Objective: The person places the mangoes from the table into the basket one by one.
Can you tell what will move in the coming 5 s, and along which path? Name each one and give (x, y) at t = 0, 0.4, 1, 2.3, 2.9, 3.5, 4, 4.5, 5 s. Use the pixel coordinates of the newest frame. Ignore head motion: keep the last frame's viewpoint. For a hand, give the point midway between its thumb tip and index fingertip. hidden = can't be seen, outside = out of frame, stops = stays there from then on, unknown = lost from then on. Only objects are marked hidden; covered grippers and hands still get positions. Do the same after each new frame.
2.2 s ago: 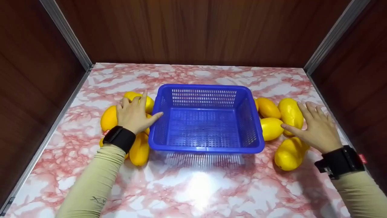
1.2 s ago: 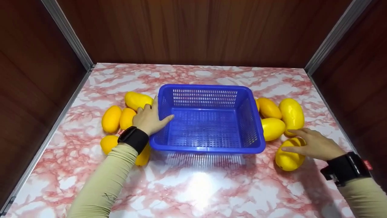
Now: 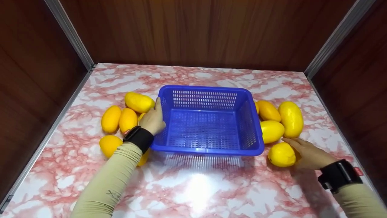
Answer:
large wrinkled yellow mango: (286, 154) (285, 152) (285, 149) (285, 120) (275, 110) (260, 104) (246, 101) (231, 95) (223, 96)
right hand: (287, 152) (287, 149) (288, 147) (289, 120) (280, 109) (264, 103) (251, 101) (238, 95) (228, 96)

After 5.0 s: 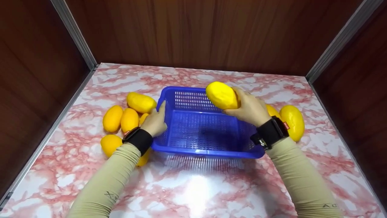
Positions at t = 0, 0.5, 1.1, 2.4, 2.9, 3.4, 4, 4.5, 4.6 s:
large wrinkled yellow mango: (225, 97) (219, 102) (215, 107) (212, 120) (213, 122) (212, 124) stops
right hand: (230, 98) (224, 102) (221, 107) (216, 118) (216, 121) (215, 122) (215, 122) (220, 119) (222, 118)

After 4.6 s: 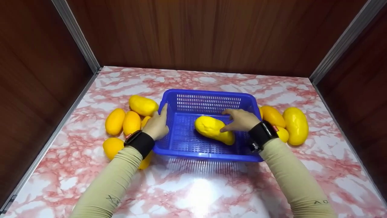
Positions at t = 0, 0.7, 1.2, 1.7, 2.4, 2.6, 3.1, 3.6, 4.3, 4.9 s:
large smooth yellow mango: (281, 135) (281, 135) (281, 135) (281, 135) (281, 135) (281, 135) (281, 135) (274, 139) stops
right hand: (224, 121) (237, 108) (252, 102) (262, 108) (266, 116) (267, 119) (266, 125) (265, 132) (269, 137) (268, 135)

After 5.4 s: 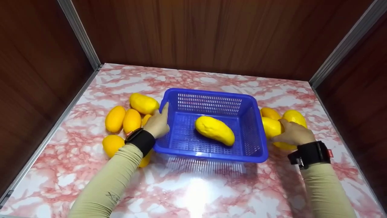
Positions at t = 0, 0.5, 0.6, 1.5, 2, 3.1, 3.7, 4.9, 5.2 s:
large smooth yellow mango: (278, 132) (277, 129) (278, 129) (280, 125) (280, 121) (272, 109) (254, 100) (223, 107) (224, 105)
right hand: (277, 128) (277, 126) (278, 125) (282, 119) (282, 114) (273, 104) (256, 96) (226, 103) (228, 102)

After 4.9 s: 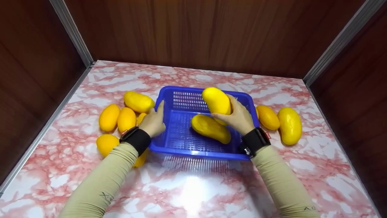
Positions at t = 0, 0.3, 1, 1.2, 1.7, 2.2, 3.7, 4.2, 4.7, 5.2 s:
large smooth yellow mango: (219, 105) (220, 103) (218, 106) (218, 107) (219, 109) (217, 115) (216, 120) stops
right hand: (222, 101) (224, 100) (224, 104) (225, 105) (224, 106) (221, 109) (221, 112) (225, 109) (233, 101) (239, 97)

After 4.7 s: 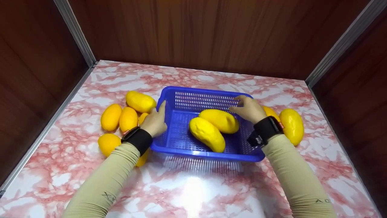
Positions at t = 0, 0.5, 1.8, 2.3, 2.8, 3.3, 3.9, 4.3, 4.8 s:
right hand: (235, 102) (241, 98) (273, 102) (284, 109) (291, 114) (295, 120) (296, 123) stops

